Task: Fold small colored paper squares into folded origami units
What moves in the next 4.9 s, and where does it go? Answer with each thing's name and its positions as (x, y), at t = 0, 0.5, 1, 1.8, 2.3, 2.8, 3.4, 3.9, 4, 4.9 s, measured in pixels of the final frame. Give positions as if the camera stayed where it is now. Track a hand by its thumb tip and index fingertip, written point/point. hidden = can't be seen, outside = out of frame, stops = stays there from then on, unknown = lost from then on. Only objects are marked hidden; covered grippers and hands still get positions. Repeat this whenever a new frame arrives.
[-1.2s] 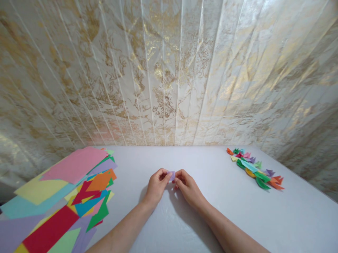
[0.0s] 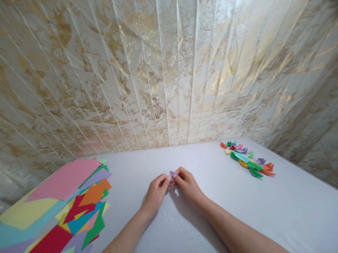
small lavender folded paper: (172, 176) (170, 179) (171, 182) (171, 181) (171, 181) (170, 182) (168, 183) (168, 177) stops
left hand: (172, 178)/(171, 186) (172, 178)/(168, 185) (171, 178)/(170, 184) (169, 180)/(169, 183) (170, 180)/(171, 182) (170, 178)/(169, 181) (169, 177)/(166, 180) (171, 176)/(167, 180) stops
right hand: (172, 174)/(175, 179) (174, 175)/(174, 182) (173, 177)/(174, 184) (175, 179)/(173, 182) (174, 179)/(172, 181) (175, 181)/(174, 182) (173, 181)/(170, 175) (176, 179)/(172, 178) (176, 179)/(170, 177) (174, 176)/(170, 175)

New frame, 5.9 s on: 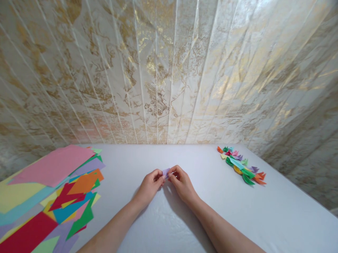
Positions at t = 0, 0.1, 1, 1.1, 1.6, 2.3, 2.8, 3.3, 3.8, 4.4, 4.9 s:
left hand: (167, 176)/(164, 181) (167, 177)/(164, 183) (167, 180)/(164, 185) (167, 180)/(165, 185) (165, 184)/(170, 185) (167, 192)/(173, 185) (168, 195)/(173, 184) (169, 195)/(174, 183) (169, 195)/(174, 184) (168, 196)/(172, 186) (169, 196)/(172, 184)
right hand: (169, 175)/(169, 176) (170, 174)/(170, 176) (170, 175)/(170, 176) (170, 175)/(171, 176) (174, 179)/(171, 177) (174, 177)/(172, 179) (174, 177)/(172, 179) (176, 178)/(173, 176) (175, 179)/(173, 177) (177, 177)/(173, 176) (175, 178)/(172, 173)

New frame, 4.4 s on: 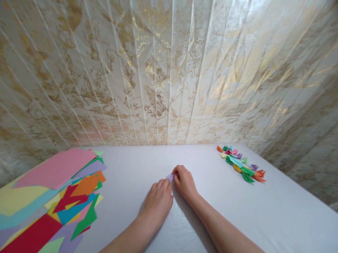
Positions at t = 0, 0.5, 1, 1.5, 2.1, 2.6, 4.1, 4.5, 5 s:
left hand: (170, 195)/(173, 186) (170, 195)/(173, 183) (169, 195)/(173, 184) (160, 180)/(164, 175) (161, 182)/(167, 179) (162, 182)/(166, 182) (165, 179)/(166, 179) (165, 178)/(165, 180) (160, 179)/(165, 179)
right hand: (178, 177)/(174, 175) (175, 178)/(173, 172) (178, 174)/(173, 172) (178, 177)/(171, 178) (176, 179)/(169, 181) (176, 181)/(167, 183) (175, 180)/(168, 182) (175, 183)/(167, 186) (175, 185)/(167, 187)

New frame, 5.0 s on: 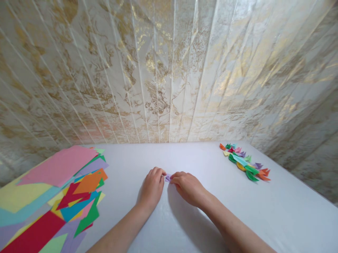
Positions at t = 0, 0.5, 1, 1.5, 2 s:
left hand: (162, 177)/(167, 177) (165, 182)/(171, 181) (165, 184)/(171, 182) (166, 185)/(171, 183) (164, 193)/(173, 184)
right hand: (178, 183)/(170, 185) (177, 183)/(170, 184) (177, 183)/(169, 184) (178, 181)/(171, 183) (178, 179)/(170, 174)

